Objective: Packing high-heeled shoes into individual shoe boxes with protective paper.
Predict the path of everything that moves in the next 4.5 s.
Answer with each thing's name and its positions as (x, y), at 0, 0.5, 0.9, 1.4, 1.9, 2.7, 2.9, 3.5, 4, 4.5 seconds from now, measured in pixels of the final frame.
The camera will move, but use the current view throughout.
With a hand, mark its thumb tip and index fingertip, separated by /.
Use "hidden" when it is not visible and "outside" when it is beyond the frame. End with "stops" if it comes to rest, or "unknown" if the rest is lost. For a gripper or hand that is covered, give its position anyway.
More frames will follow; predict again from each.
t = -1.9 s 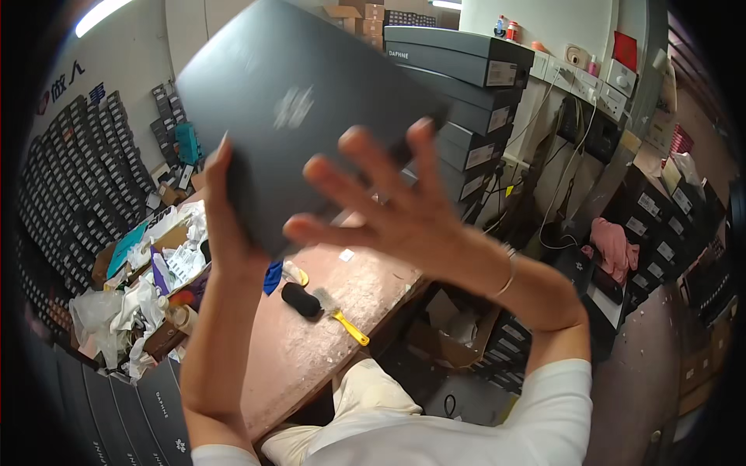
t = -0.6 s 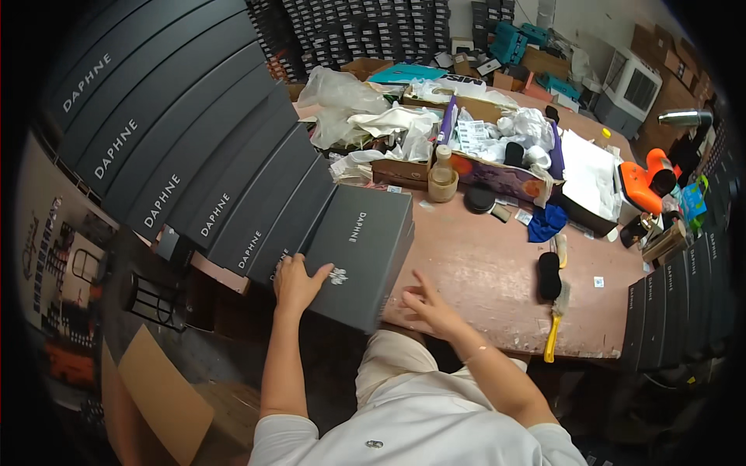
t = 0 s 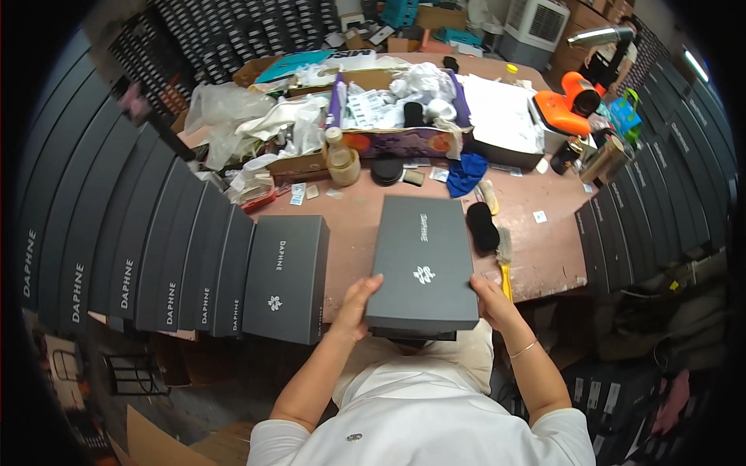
grey shoe box lid: (423, 259) (295, 258) stops
black high-heeled shoe: hidden hidden hidden (427, 289) (446, 255) (403, 220) (357, 213) (507, 317) (507, 262) (402, 286)
white translucent shoe bag: hidden (396, 274) (392, 279) (421, 282) (449, 260) (414, 260) (392, 283) (414, 260) (383, 259) (348, 258)
white tissue paper wad: hidden hidden hidden hidden hidden hidden hidden hidden (493, 243) (399, 259)
left hand: (379, 276)/(385, 280) (311, 304)/(293, 282) (417, 253)/(417, 235) (416, 275)/(415, 268) (410, 285)/(403, 262) (381, 287)/(395, 277) (342, 286)/(365, 273) (326, 247)/(323, 249) (343, 270)/(346, 255) (365, 266)/(410, 270)
right hand: (471, 276)/(455, 279) (428, 261)/(426, 259) (405, 263)/(411, 253) (452, 257)/(452, 265) (469, 271)/(462, 264) (439, 264)/(432, 249) (408, 330)/(419, 330) (509, 317)/(512, 296) (521, 283)/(529, 281) (425, 358)/(440, 319)

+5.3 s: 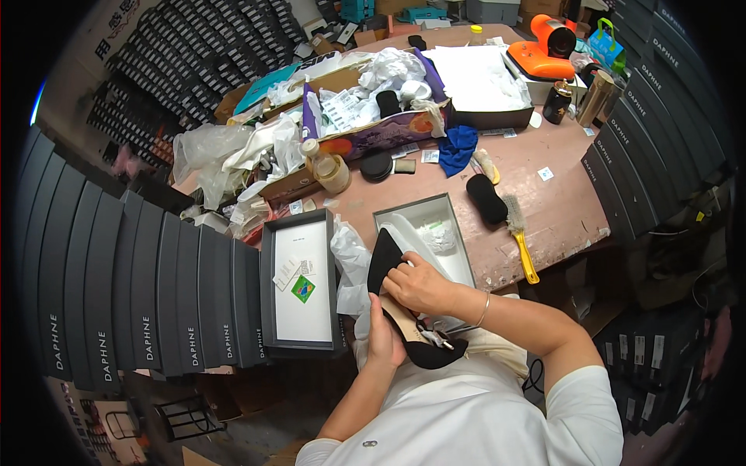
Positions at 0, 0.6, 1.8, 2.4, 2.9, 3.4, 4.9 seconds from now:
black high-heeled shoe: (402, 305) (399, 293) (387, 340) (388, 319) (390, 321) (371, 311) (372, 314)
white tissue paper wad: (400, 266) (439, 237) (439, 237) (439, 237) (439, 237) (439, 237) (440, 227)
white forefoot insole pad: hidden hidden (413, 260) (401, 310) (399, 296) (379, 284) (372, 288)
left hand: (368, 292)/(402, 283) (355, 294)/(385, 274) (358, 293)/(365, 274) (362, 307)/(397, 295) (398, 319)/(409, 309) (356, 305)/(394, 290) (369, 300)/(395, 296)
right hand: (399, 291)/(396, 283) (362, 298)/(374, 270) (390, 352)/(380, 333) (431, 315)/(410, 307) (424, 262)/(416, 252) (402, 283)/(397, 251) (445, 230)/(438, 220)

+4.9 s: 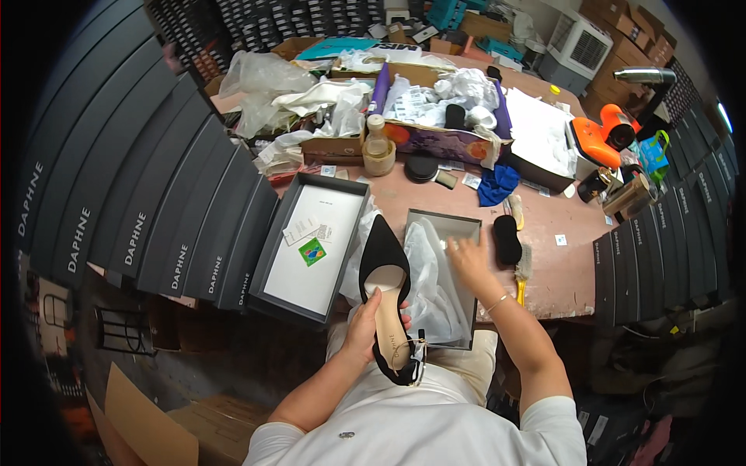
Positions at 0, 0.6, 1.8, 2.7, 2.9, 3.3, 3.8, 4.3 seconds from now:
black high-heeled shoe: (388, 303) (405, 311) (386, 261) stops
black high-heeled shoe: hidden hidden (403, 292) (412, 284) (444, 313) (516, 278) (506, 270) (421, 275)
white translucent shoe bag: (434, 285) (434, 285) (420, 299) (446, 294) (452, 281) (484, 237) (444, 281) (455, 269)
white tissue paper wad: (455, 247) (396, 286) hidden hidden hidden (379, 249) stops
white tissue paper wad: hidden hidden hidden hidden hidden (514, 259) (504, 254) (428, 265)
left hand: (376, 289)/(399, 293) (380, 300)/(406, 307) (377, 256)/(384, 245) (368, 282)/(374, 263) (359, 205)/(367, 196) (416, 278)/(418, 264) (432, 311)/(412, 310) (391, 263)/(433, 268)
right hand: (460, 251)/(457, 240) (403, 298)/(400, 284) (423, 325)/(423, 311) (503, 312)/(474, 285) (486, 353)/(467, 320) (523, 330)/(531, 326) (534, 307)/(545, 302) (426, 306)/(437, 287)

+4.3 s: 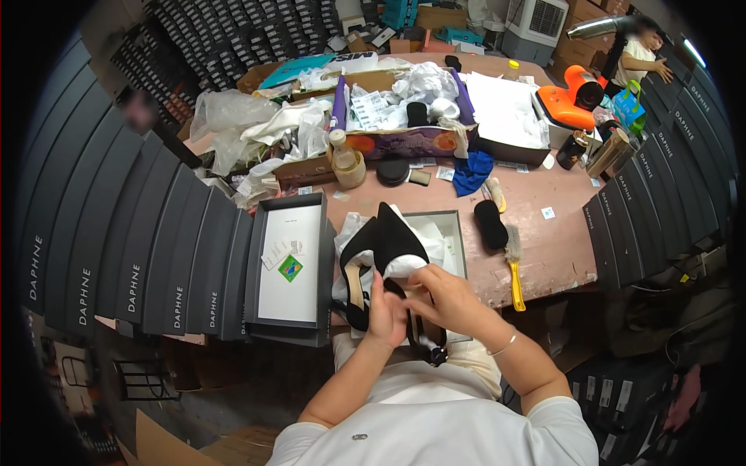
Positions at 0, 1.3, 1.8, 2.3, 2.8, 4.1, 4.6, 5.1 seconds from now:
black high-heeled shoe: (404, 277) (398, 305) (403, 295) (393, 317) (392, 316) (392, 315) (392, 309) (406, 308)
white tissue paper wad: (404, 267) (432, 257) (432, 257) (432, 257) (432, 257) (432, 257) (434, 258) (393, 288)
white forefoot insole pad: hidden hidden (430, 226) (430, 226) (430, 226) (389, 300) (385, 288) hidden
left hand: (373, 271)/(417, 268) (368, 286)/(400, 280) (370, 293)/(394, 283) (353, 261)/(368, 260) (361, 276)/(381, 272) (397, 312)/(404, 305) (386, 296)/(407, 300) (384, 294)/(418, 299)
right hand: (413, 307)/(420, 286) (404, 295)/(406, 294) (366, 294)/(381, 287) (350, 305)/(367, 299) (369, 328)/(378, 301) (424, 271)/(421, 258) (433, 273)/(426, 252) (403, 296)/(393, 282)

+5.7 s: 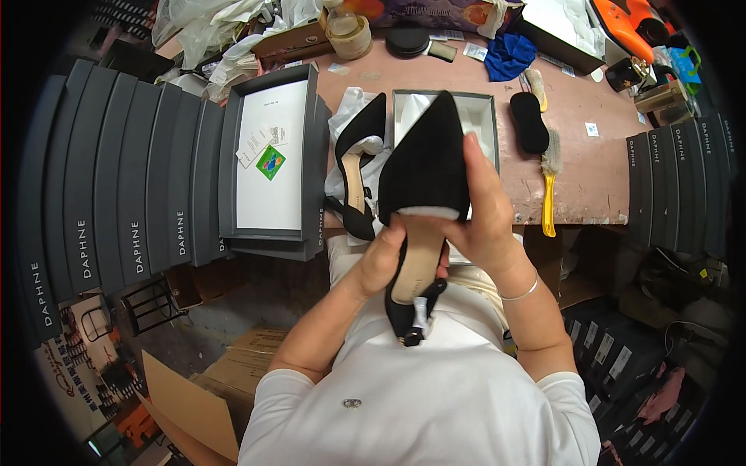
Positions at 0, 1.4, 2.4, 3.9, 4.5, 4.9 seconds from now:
black high-heeled shoe: (356, 167) (392, 222) (406, 273) (517, 418) stops
black high-heeled shoe: (422, 216) (474, 191) (455, 217) (483, 190) (604, 194) (613, 200)
white translucent shoe bag: (443, 193) (443, 193) (443, 193) (443, 193) (696, 100) (546, 37)
white tissue paper wad: (427, 213) hidden hidden (465, 136) hidden hidden
left hand: (390, 220)/(449, 228) (387, 192)/(401, 154) (367, 184)/(398, 179) (431, 157)/(436, 130) (584, 7)/(533, 14) (528, 196)/(502, 177)
right hand: (421, 215)/(465, 137) (482, 174)/(456, 162) (469, 157)/(432, 171) (512, 288)/(495, 223) (622, 255)/(609, 234) (631, 270)/(616, 236)

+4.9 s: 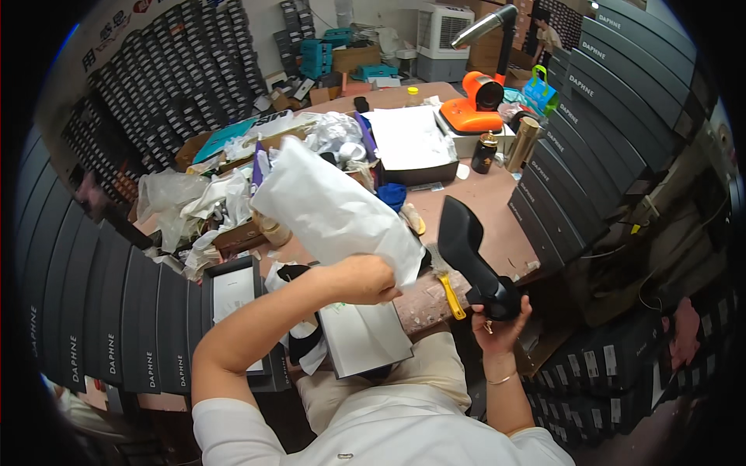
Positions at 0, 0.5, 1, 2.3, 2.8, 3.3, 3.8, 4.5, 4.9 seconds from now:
black high-heeled shoe: (301, 320) (301, 320) (301, 320) (303, 304) (338, 308) (377, 300) (353, 344) (347, 309) (326, 311)
black high-heeled shoe: (476, 262) (375, 334) (378, 298) (462, 258) stops
white translucent shoe bag: (294, 320) (294, 320) (294, 320) (294, 320) (294, 320) (282, 240) (306, 267) (324, 280) (304, 281)
white translucent shoe bag: (336, 212) (310, 268) (359, 266) (464, 252) stops
white tissue paper wad: hidden hidden hidden hidden (352, 285) (385, 279) hidden hidden hidden
left hand: (394, 296)/(374, 293) (308, 303)/(317, 289) (386, 353)/(406, 327) (328, 327)/(318, 315) (338, 301)/(329, 273) (321, 217)/(321, 211) (316, 303)/(313, 301) (302, 283)/(307, 255) (343, 324)/(359, 296)
right hand: (529, 295)/(499, 283) (454, 325)/(412, 333) (379, 308)/(372, 298) (377, 312)/(369, 251) (411, 331)/(396, 313) (448, 325)/(447, 277) (456, 336)/(427, 328) (438, 303)/(400, 300) (406, 317)/(393, 308)

